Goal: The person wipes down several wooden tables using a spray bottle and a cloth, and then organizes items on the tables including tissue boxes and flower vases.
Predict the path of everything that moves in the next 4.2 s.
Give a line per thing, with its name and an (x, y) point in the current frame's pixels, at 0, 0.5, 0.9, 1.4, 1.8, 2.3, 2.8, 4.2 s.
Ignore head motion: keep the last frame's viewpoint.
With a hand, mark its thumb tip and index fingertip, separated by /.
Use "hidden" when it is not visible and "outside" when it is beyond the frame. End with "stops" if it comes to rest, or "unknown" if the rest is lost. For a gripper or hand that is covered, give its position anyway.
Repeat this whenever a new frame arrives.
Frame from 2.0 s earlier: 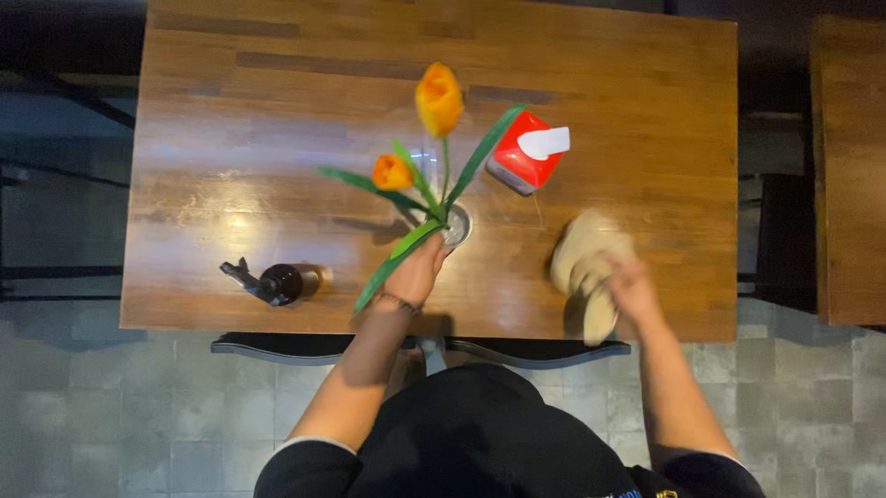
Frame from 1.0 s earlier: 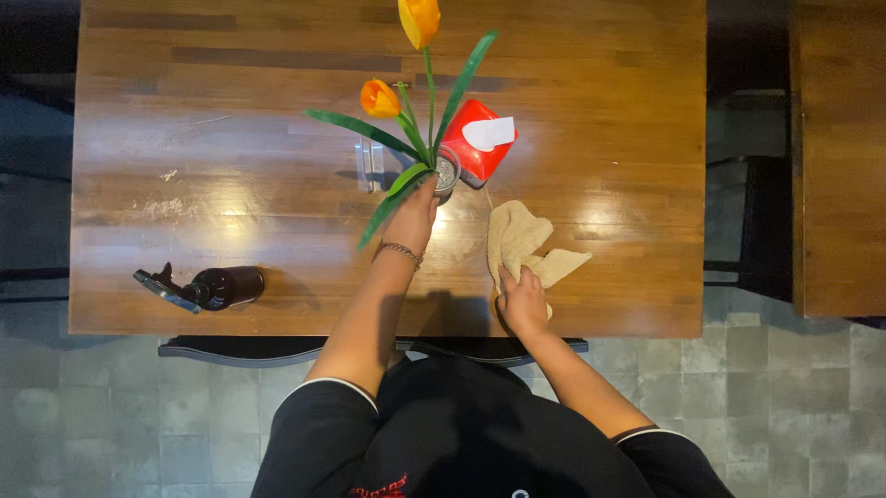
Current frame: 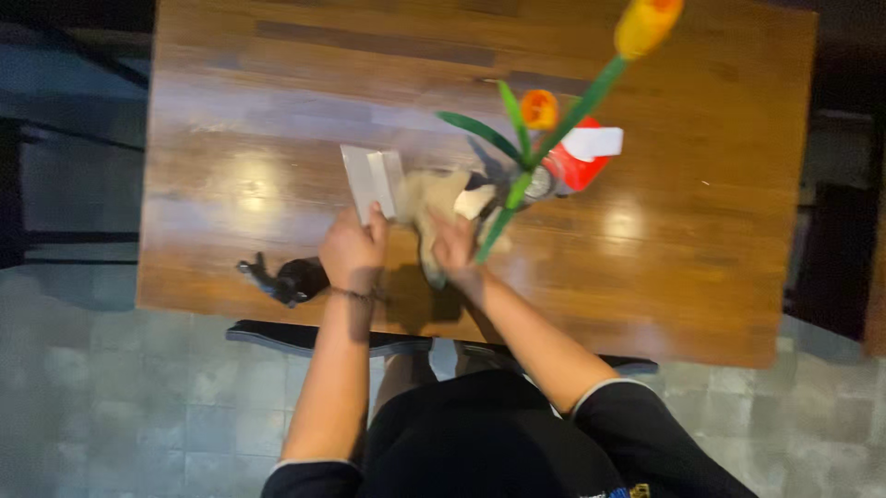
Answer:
vase with orange tulips: (533, 183) (533, 183) (533, 183) (533, 183) (533, 183) (522, 179) (488, 168) (484, 169)
beige cleaning cloth: (443, 208) (421, 176) (444, 141) (458, 279) (593, 260) (605, 259) stops
acrylic table number sign: (372, 181) (375, 221) (384, 230) (422, 198) (451, 159) (450, 164) (441, 167) (444, 170)
red tissue box: (579, 155) (579, 155) (579, 155) (579, 155) (579, 155) (579, 155) (579, 155) (541, 169)
left hand: (378, 207)/(367, 218) (368, 244)/(363, 247) (376, 254)/(365, 261) (420, 223)/(408, 227) (451, 184)/(436, 187) (459, 182)/(444, 186) (453, 182)/(439, 187) (493, 258)/(481, 253)
right hand: (442, 244)/(432, 216) (404, 233)/(410, 204) (436, 188)/(441, 157) (470, 321)/(458, 299) (580, 247)/(590, 230) (535, 182)/(536, 167) (503, 169)/(499, 164) (539, 176)/(584, 165)

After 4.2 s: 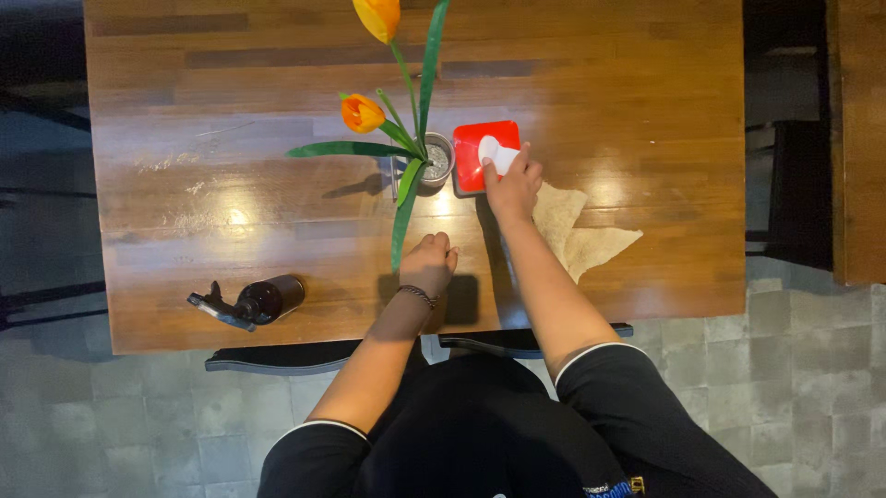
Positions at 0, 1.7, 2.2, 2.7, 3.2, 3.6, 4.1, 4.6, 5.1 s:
beige cleaning cloth: (574, 232) (527, 272) (577, 269) (360, 277) (497, 272) (345, 275) (294, 232) (311, 245) (202, 290)
dark spray bottle: (259, 302) (259, 302) (259, 302) (259, 302) (261, 298) (220, 333) (115, 394) (11, 419) outside
left hand: (455, 250)/(443, 248) (465, 311)/(454, 279) (360, 364)/(341, 333) (292, 363)/(243, 334) (280, 304)/(248, 284) (232, 324)/(224, 320) (127, 381)/(122, 377) (31, 415)/(21, 407) outside
right hand: (487, 163)/(530, 145) (495, 299)/(493, 273) (545, 284)/(559, 258) (364, 320)/(336, 306) (445, 298)/(443, 270) (354, 321)/(322, 316) (262, 268)/(262, 251) (274, 271)/(274, 247) (205, 327)/(185, 311)

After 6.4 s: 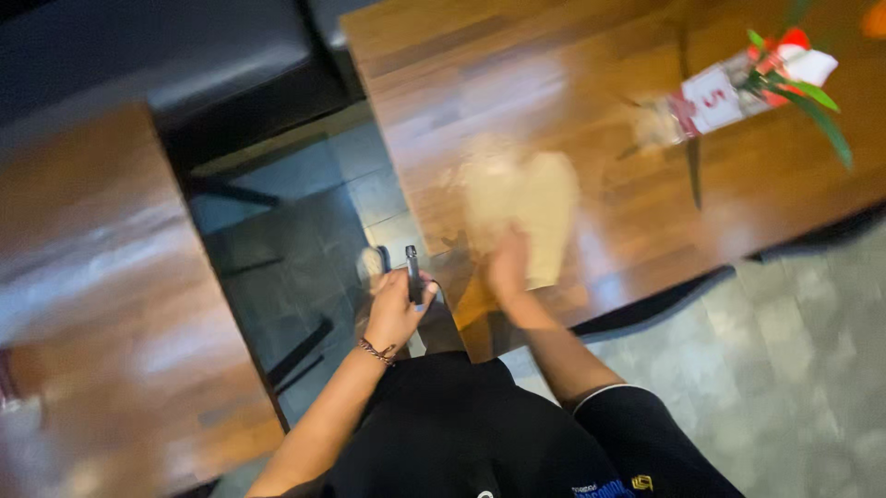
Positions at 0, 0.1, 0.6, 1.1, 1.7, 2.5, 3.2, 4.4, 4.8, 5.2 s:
beige cleaning cloth: (519, 214) (476, 241) (600, 286) (540, 251) (423, 132) (475, 137) (520, 140) (459, 68) (472, 110) (450, 61)
dark spray bottle: (417, 281) (420, 265) (375, 188) (316, 161) (349, 114) (445, 112) (378, 29) outside outside outside
left hand: (435, 287)/(424, 279) (437, 270)/(426, 265) (392, 193)/(383, 171) (330, 162)/(334, 135) (366, 119)/(368, 88) (455, 121)/(464, 103) (391, 43)/(405, 28) outside outside outside
right hand: (499, 243)/(497, 224) (464, 273)/(455, 258) (548, 263)/(581, 258) (510, 262)/(519, 247) (415, 178)/(405, 155) (461, 192)/(454, 173) (468, 135)/(505, 118) (426, 71)/(439, 57) (436, 82)/(458, 68) (430, 86)/(443, 62)

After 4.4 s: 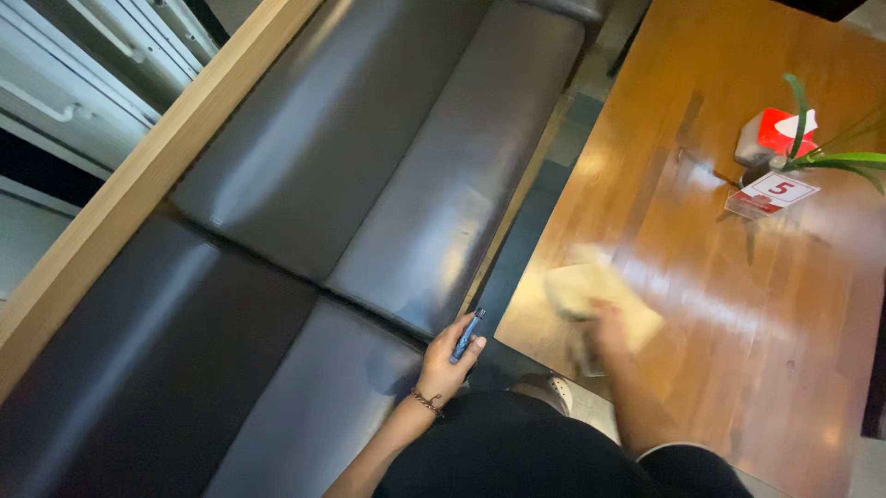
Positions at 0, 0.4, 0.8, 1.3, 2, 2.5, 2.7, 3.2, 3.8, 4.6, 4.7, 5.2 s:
beige cleaning cloth: (601, 302) (635, 320) (581, 299) (644, 302) (604, 243) (640, 230) (639, 240) (649, 222) (614, 206) (680, 130) (662, 117) (575, 234)
dark spray bottle: (467, 339) (476, 341) (543, 342) (574, 325) (568, 333) (567, 333) (568, 326) (584, 275) (587, 257) (581, 273) (582, 269) (584, 261)
left hand: (482, 343)/(474, 317) (490, 341)/(483, 315) (554, 351)/(554, 316) (587, 335)/(584, 299) (581, 343)/(579, 307) (577, 341)/(579, 308) (580, 335)/(582, 303) (595, 288)/(601, 260) (598, 271)/(608, 242) (581, 281)/(602, 265) (583, 277)/(599, 262) (595, 276)/(604, 248)
right hand: (577, 320)/(575, 303) (583, 319)/(590, 298) (585, 326)/(576, 302) (595, 318)/(597, 295) (585, 278)/(579, 250) (628, 263)/(630, 239) (601, 272)/(610, 241) (639, 257)/(643, 232) (627, 237)/(616, 218) (641, 148)/(661, 128) (628, 141)/(640, 126) (593, 269)/(578, 246)

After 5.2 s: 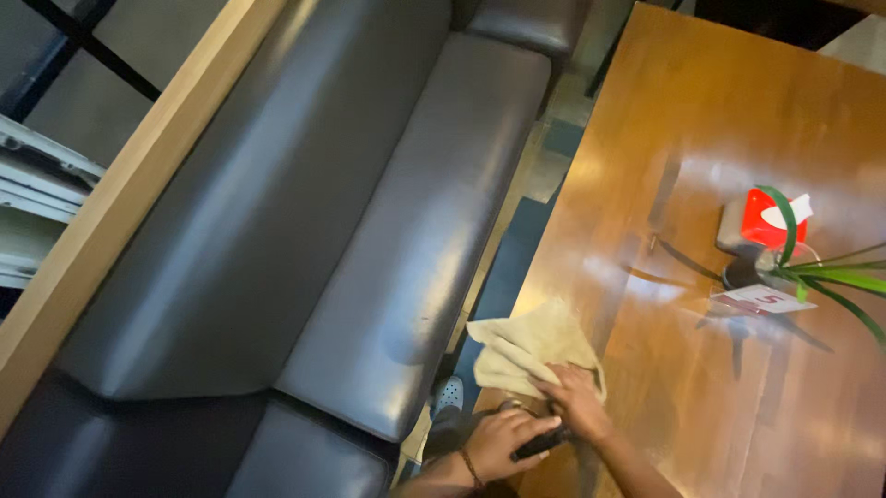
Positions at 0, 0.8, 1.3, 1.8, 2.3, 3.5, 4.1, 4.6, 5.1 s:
beige cleaning cloth: (536, 353) (517, 426) (627, 422) (700, 449) (609, 462) (612, 485) (598, 423) outside (575, 357)
dark spray bottle: (533, 436) outside outside (530, 496) outside outside outside (572, 482) (582, 474)
left hand: (546, 457)/(557, 418) outside/(527, 490) outside/(538, 473) outside/(535, 468) outside/(537, 476) outside/(532, 476) outside/(549, 489) (581, 496)/(584, 460) (588, 486)/(603, 450)
right hand: (557, 397)/(539, 372) (540, 486)/(526, 464) (588, 459)/(599, 431) (682, 491)/(686, 470) outside/(586, 490) outside (584, 473)/(585, 437) (771, 485)/(792, 465) (598, 388)/(599, 364)

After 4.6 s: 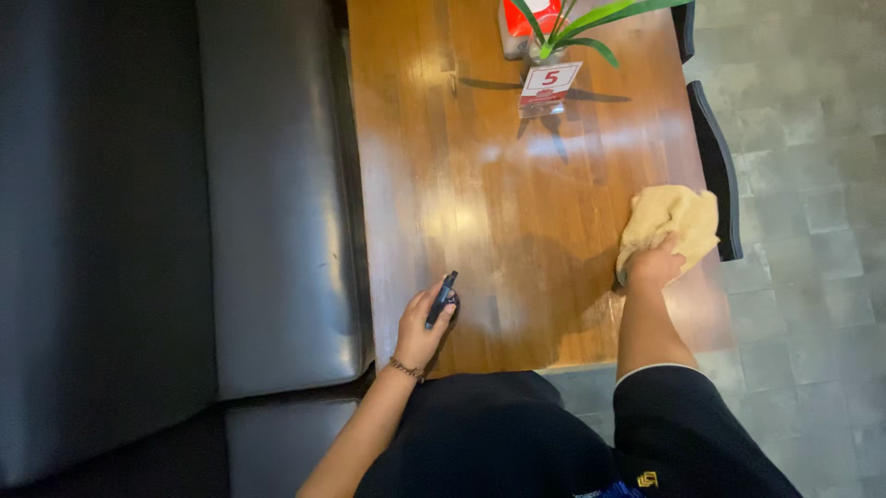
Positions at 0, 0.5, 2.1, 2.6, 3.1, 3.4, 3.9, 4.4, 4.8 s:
beige cleaning cloth: (669, 231) (429, 212) (488, 305) (557, 260) (544, 291) (653, 317) (613, 245) (499, 255) (679, 160)
dark spray bottle: (443, 302) (447, 291) (445, 301) (383, 389) (391, 383) (432, 365) (490, 314) (514, 314) (514, 318)
left hand: (454, 307)/(446, 280) (457, 298)/(455, 264) (453, 305)/(445, 279) (389, 387)/(382, 362) (397, 383)/(390, 357) (438, 356)/(428, 334) (496, 310)/(482, 289) (522, 314)/(504, 293) (524, 320)/(508, 296)
right hand: (622, 226)/(630, 202) (459, 226)/(453, 207) (503, 332)/(498, 319) (527, 299)/(525, 277) (553, 328)/(552, 324) (607, 321)/(615, 309) (633, 276)/(622, 256) (526, 279)/(513, 268) (631, 180)/(631, 164)

